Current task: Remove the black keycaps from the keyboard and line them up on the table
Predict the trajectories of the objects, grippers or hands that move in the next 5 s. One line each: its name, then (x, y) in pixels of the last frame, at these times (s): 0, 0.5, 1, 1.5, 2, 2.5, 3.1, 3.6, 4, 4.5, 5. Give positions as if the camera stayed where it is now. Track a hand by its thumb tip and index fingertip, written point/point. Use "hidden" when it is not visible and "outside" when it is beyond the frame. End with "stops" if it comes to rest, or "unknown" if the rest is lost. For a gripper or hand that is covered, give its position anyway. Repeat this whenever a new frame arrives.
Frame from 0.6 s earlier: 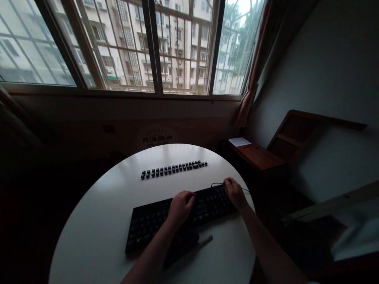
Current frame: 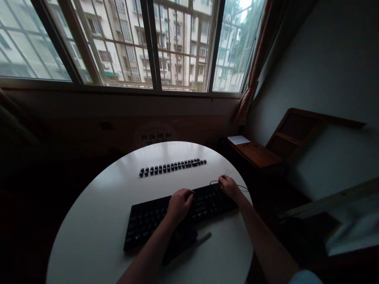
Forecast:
wire keycap puller: (224, 178) (219, 184) (224, 184) (207, 198) (202, 201) (200, 202) (200, 193) (197, 194) hidden hidden hidden
black keycap: hidden hidden hidden (196, 195) (194, 194) (193, 194) (191, 192) (192, 191) (208, 161) stops
right hand: (220, 178)/(219, 182) (218, 183)/(216, 186) (224, 181)/(222, 184) (209, 195)/(206, 199) (206, 203)/(201, 203) (205, 206)/(198, 204) (203, 198)/(197, 194) (196, 195)/(192, 193) (209, 164)/(207, 163) (209, 161)/(209, 160) (208, 160)/(208, 161)

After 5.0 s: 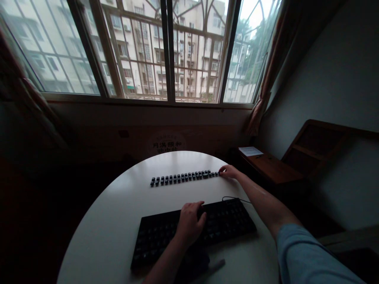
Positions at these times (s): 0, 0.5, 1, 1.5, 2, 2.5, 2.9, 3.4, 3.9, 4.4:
wire keycap puller: hidden (226, 163) (246, 199) (245, 198) (245, 195) (238, 199) (236, 200) (247, 202) (213, 215) (217, 212)
black keycap: hidden hidden hidden hidden hidden hidden hidden (247, 206) (213, 219) (201, 209)
left hand: (204, 215)/(206, 203) (204, 214)/(205, 203) (204, 213)/(205, 203) (204, 212)/(205, 203) (204, 212)/(205, 203) (204, 212)/(205, 203) (204, 212)/(205, 203) (203, 211)/(205, 203) (208, 210)/(208, 210) (200, 203)/(202, 211)
right hand: (219, 172)/(220, 172) (225, 161)/(224, 165) (246, 194)/(243, 192) (243, 195)/(239, 197) (242, 192)/(239, 195) (236, 199)/(234, 199) (234, 200)/(232, 199) (249, 197)/(244, 197) (219, 217)/(214, 220) (218, 213)/(213, 214)

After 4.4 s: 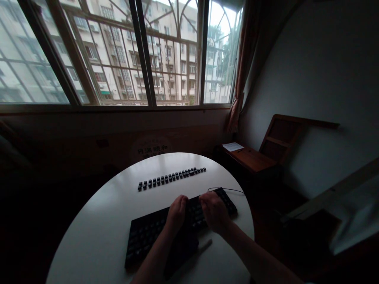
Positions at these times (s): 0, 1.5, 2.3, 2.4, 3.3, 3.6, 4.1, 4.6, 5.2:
wire keycap puller: (201, 201) hidden hidden hidden (228, 187) (227, 188) (226, 186) (227, 183) (225, 188)
black keycap: (185, 200) (207, 168) stops
left hand: (187, 198)/(190, 204) (189, 200)/(192, 197) (189, 200)/(193, 198) (189, 200)/(193, 199) (192, 204)/(195, 202) stops
right hand: (202, 202)/(198, 204) (208, 169)/(208, 169) (207, 168)/(207, 168) (207, 166)/(207, 167) (227, 185)/(224, 187) (227, 184)/(225, 187) (224, 182)/(222, 186) (224, 184)/(223, 188) (223, 189)/(222, 191)

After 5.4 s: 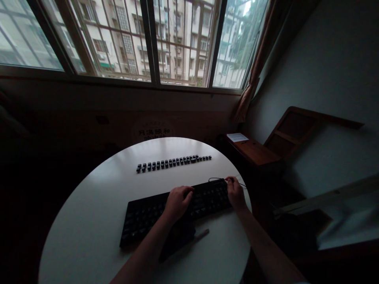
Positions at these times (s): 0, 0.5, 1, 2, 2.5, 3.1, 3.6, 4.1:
wire keycap puller: (228, 181) (221, 184) (202, 200) (198, 192) hidden hidden hidden hidden
black keycap: hidden (216, 185) (194, 194) (192, 191) (218, 156) (212, 157) stops
right hand: (229, 180)/(226, 180) (224, 187)/(221, 187) (206, 206)/(201, 207) (198, 196)/(190, 193) (216, 157)/(217, 157) (211, 157)/(212, 157) (210, 157)/(211, 157) (213, 149)/(214, 150)

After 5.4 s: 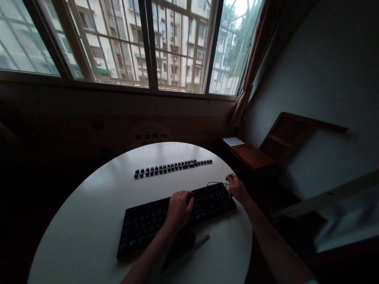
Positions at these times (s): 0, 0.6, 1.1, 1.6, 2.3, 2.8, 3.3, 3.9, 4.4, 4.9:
wire keycap puller: (229, 182) (229, 186) (233, 186) (224, 193) (205, 206) (204, 200) (201, 199) hidden hidden hidden
black keycap: hidden hidden hidden hidden (198, 203) (192, 197) (196, 197) (216, 160) (214, 161) (215, 163)
left hand: (193, 200)/(194, 197) (193, 200)/(194, 196) (193, 200)/(194, 197) (196, 203)/(196, 199) (198, 204)/(199, 206) (193, 199)/(195, 203) (196, 200)/(200, 200) (196, 202)/(198, 203) stops
right hand: (228, 177)/(225, 181) (228, 184)/(226, 186) (235, 183)/(231, 185) unknown

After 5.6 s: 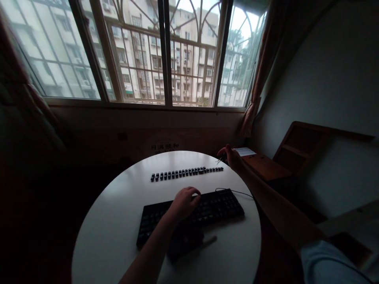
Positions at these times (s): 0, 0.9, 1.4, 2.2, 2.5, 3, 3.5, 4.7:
wire keycap puller: (221, 159) (191, 245) (198, 230) (173, 207) (148, 196) (155, 199) (150, 210) (151, 208)
left hand: (198, 197)/(200, 196) (140, 196)/(143, 197) (140, 196)/(142, 197) (140, 199)/(143, 200) (140, 204)/(142, 205) (141, 209)/(142, 211) (145, 222)/(146, 221) (146, 222)/(149, 219)
right hand: (228, 145)/(219, 155) (194, 251)/(193, 247) (199, 235)/(198, 231) (170, 209)/(172, 210) (144, 203)/(146, 206) (148, 206)/(149, 209) (145, 218)/(147, 218) (148, 212)/(149, 215)

